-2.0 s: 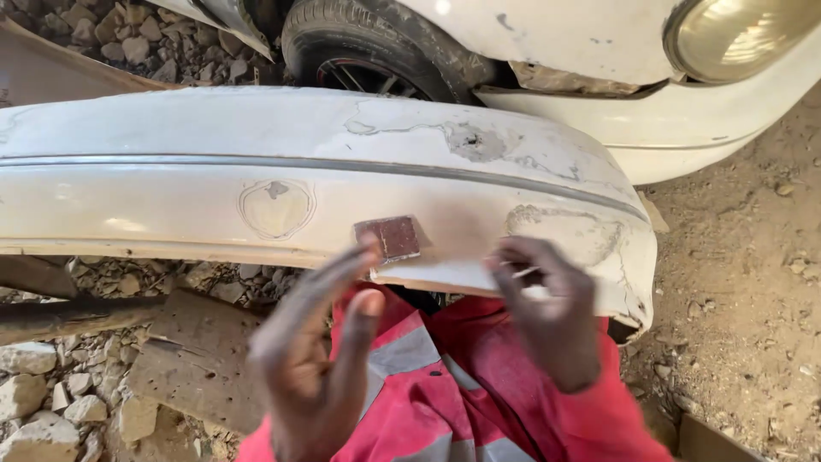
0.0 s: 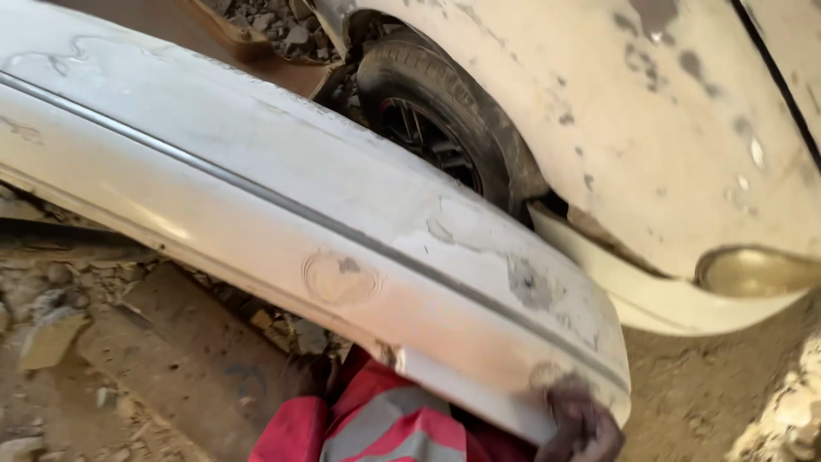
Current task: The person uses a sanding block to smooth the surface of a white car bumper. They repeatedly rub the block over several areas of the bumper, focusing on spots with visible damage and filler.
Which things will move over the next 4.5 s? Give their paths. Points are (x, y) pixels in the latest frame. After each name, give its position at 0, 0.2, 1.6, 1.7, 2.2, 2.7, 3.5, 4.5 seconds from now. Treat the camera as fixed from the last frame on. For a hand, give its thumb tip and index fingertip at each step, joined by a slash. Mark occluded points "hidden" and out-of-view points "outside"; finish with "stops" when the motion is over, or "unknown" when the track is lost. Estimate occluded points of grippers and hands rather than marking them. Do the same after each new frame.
small reddish-brown sanding block: (568, 395) (549, 350) (517, 332) (520, 315) (508, 340) (546, 387) (557, 362) (467, 322)
detached white car bumper: (346, 225) (330, 211) (336, 267) (342, 242) (339, 262) (339, 266) (345, 267) (342, 258)
left hand: (314, 361)/(311, 363) (316, 353)/(312, 359) (313, 376)/(318, 374) (305, 392)/(309, 390) (318, 371)/(322, 372) (364, 371)/(356, 380) (356, 367)/(355, 367) (452, 384)/(416, 314)
right hand: (574, 397)/(593, 395) (556, 364)/(572, 359) (519, 355)/(533, 339) (525, 338)/(539, 321) (535, 358)/(540, 339) (557, 392)/(550, 393) (557, 384)/(565, 364) (459, 342)/(466, 327)

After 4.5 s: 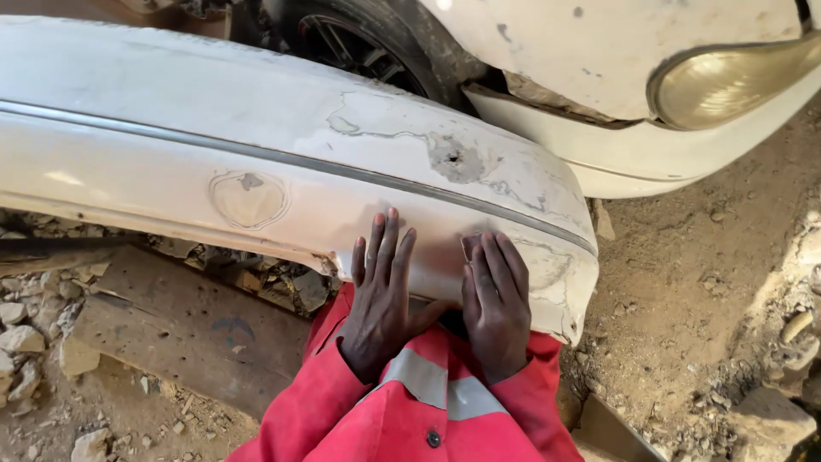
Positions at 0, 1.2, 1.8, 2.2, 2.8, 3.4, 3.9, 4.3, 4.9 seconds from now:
small reddish-brown sanding block: (478, 250) (495, 240) (445, 300) (442, 305) (418, 290) (484, 297) (438, 307) (436, 305) (420, 297)
detached white car bumper: (308, 173) (303, 169) (301, 183) (305, 188) (315, 197) (311, 196) (313, 198) (310, 196) (318, 195)
left hand: (458, 304)/(412, 233) (391, 300)/(378, 284) (408, 290)/(416, 303) (374, 286)/(411, 286) (378, 293)/(409, 274) (399, 295)/(429, 299) (397, 295)/(427, 311) (393, 297)/(427, 309) (395, 295)/(425, 301)
right hand: (466, 265)/(474, 248) (491, 273)/(495, 246) (444, 327)/(444, 307) (467, 332)/(443, 315) (437, 309)/(413, 295) (487, 304)/(495, 283) (448, 315)/(434, 302) (452, 315)/(432, 304) (429, 307)/(416, 295)

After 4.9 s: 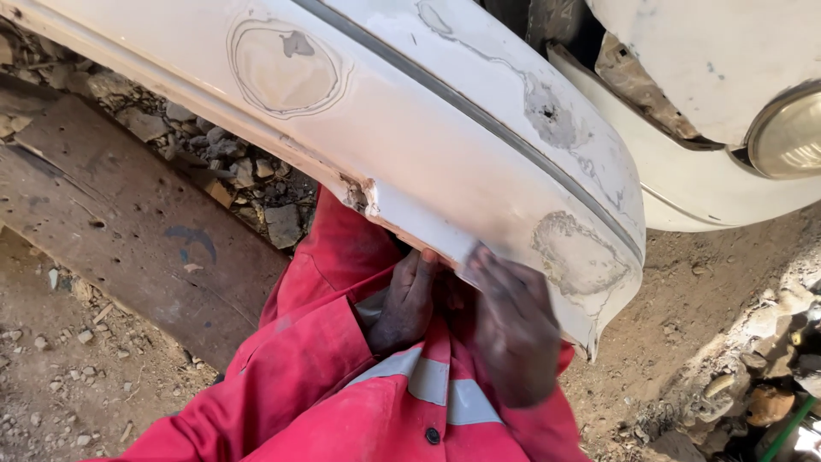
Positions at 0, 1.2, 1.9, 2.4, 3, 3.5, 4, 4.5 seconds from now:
small reddish-brown sanding block: (477, 264) (459, 251) (524, 286) (506, 269) (510, 276) (433, 233) (405, 213) (429, 234)
detached white car bumper: (372, 96) (379, 93) (374, 95) (389, 101) (376, 95) (369, 85) stops
left hand: (429, 254)/(455, 270) (432, 248)/(464, 262) (422, 253)/(459, 278) (426, 245)/(460, 263) (427, 258)/(458, 277) (431, 250)/(454, 270) (432, 253)/(460, 289) (431, 263)/(452, 281)
right hand: (484, 280)/(473, 260) (463, 264)/(456, 253) (534, 305)/(516, 288) (505, 283)/(492, 269) (508, 284)/(494, 276) (441, 247)/(426, 239) (410, 225)/(398, 216) (433, 248)/(418, 237)

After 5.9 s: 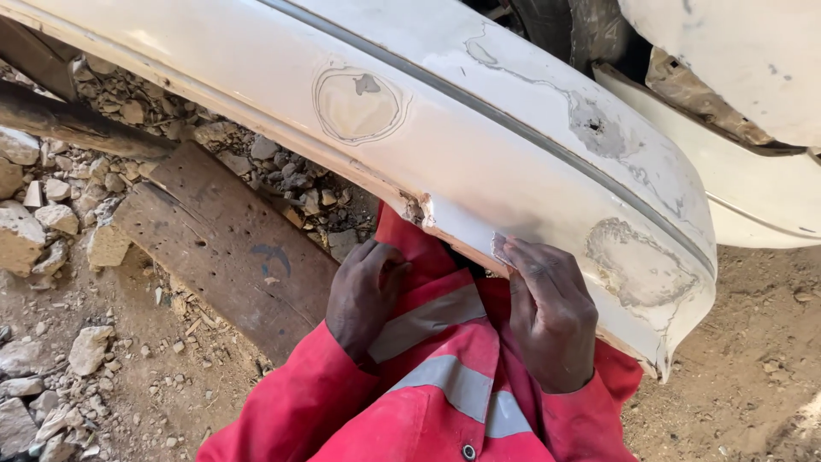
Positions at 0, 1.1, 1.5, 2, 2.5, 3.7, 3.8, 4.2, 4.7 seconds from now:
small reddish-brown sanding block: (505, 250) (499, 245) (498, 256) (462, 232) (439, 210) (434, 214) (430, 213) (544, 267) (536, 270)
left hand: (409, 264)/(403, 264) (490, 300)/(481, 287) (476, 280)/(459, 250) (465, 263)/(473, 280) (469, 261)/(475, 277) (464, 256)/(462, 259) (448, 240)/(435, 225) (467, 258)/(481, 269) (469, 264)/(477, 278)
right hand: (517, 261)/(505, 245) (516, 255)/(500, 239) (503, 271)/(497, 250) (471, 244)/(456, 229) (456, 218)/(445, 196) (458, 238)/(443, 221) (457, 239)/(441, 223) (544, 283)/(535, 262) (542, 281)/(525, 271)

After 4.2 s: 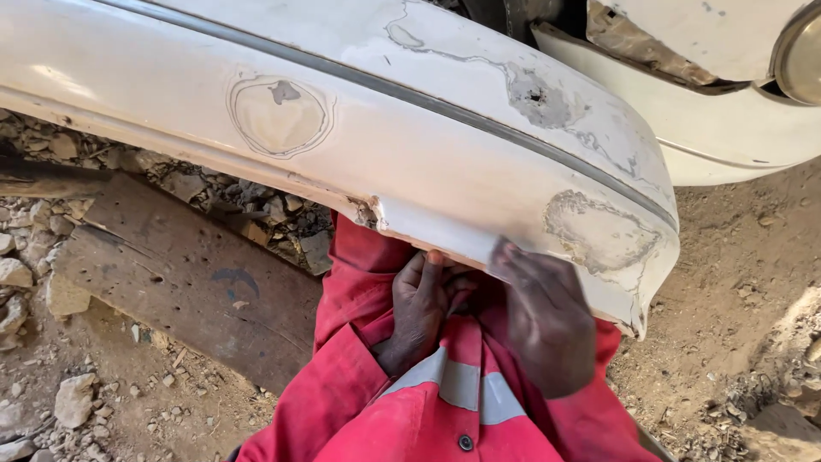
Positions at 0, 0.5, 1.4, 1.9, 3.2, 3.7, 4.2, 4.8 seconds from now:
small reddish-brown sanding block: (505, 259) (496, 265) (513, 260) (532, 280) (547, 280) (526, 273) (393, 219) (379, 219)
detached white car bumper: (349, 112) (359, 118) (364, 122) (368, 121) (362, 120) (369, 123) (353, 108) (342, 114)
right hand: (507, 276)/(495, 256) (504, 276)/(486, 268) (520, 271)/(504, 262) (540, 291)/(525, 281) (546, 291)/(536, 281) (526, 286)/(510, 271) (416, 244)/(395, 224) (399, 234)/(379, 224)

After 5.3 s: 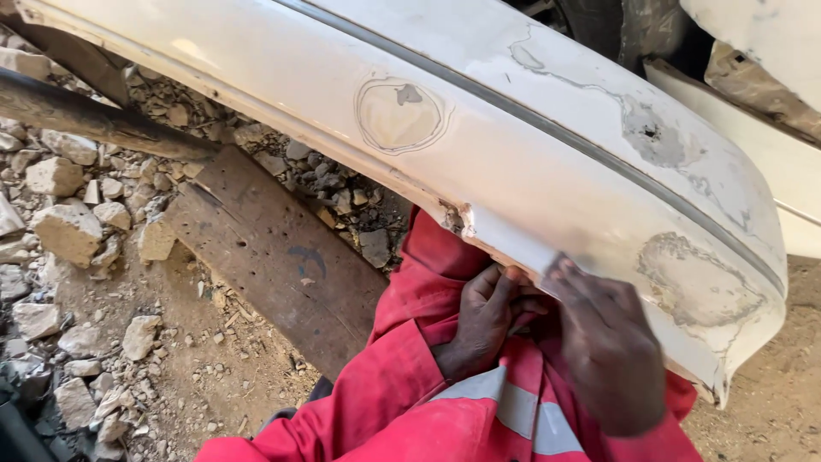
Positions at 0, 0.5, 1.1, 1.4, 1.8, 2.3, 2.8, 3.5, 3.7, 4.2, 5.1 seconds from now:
small reddish-brown sanding block: (558, 275) (576, 285) (513, 253) (522, 248) (550, 270) (598, 302) (602, 304) (605, 298) (601, 295) (593, 291) (588, 287)
detached white car bumper: (462, 122) (460, 121) (459, 120) (465, 115) (463, 112) (481, 123) (486, 121) (474, 106) (475, 111) (457, 112) (459, 111)
left hand: (514, 269)/(522, 281) (514, 271)/(521, 283) (511, 271)/(516, 287) (518, 275)/(521, 283) (516, 278)/(534, 281) (564, 321)/(574, 298) (566, 311)/(570, 293) (542, 298)/(548, 289) (556, 295)/(563, 287) (550, 302)/(558, 296) (539, 286)/(552, 302)
right hand: (574, 298)/(549, 270) (592, 310)/(568, 282) (525, 273)/(508, 253) (537, 275)/(514, 244) (555, 297)/(539, 266) (602, 321)/(594, 300) (601, 317)/(597, 301) (605, 315)/(599, 299) (600, 313)/(593, 296) (594, 314)/(581, 290) (594, 308)/(586, 286)

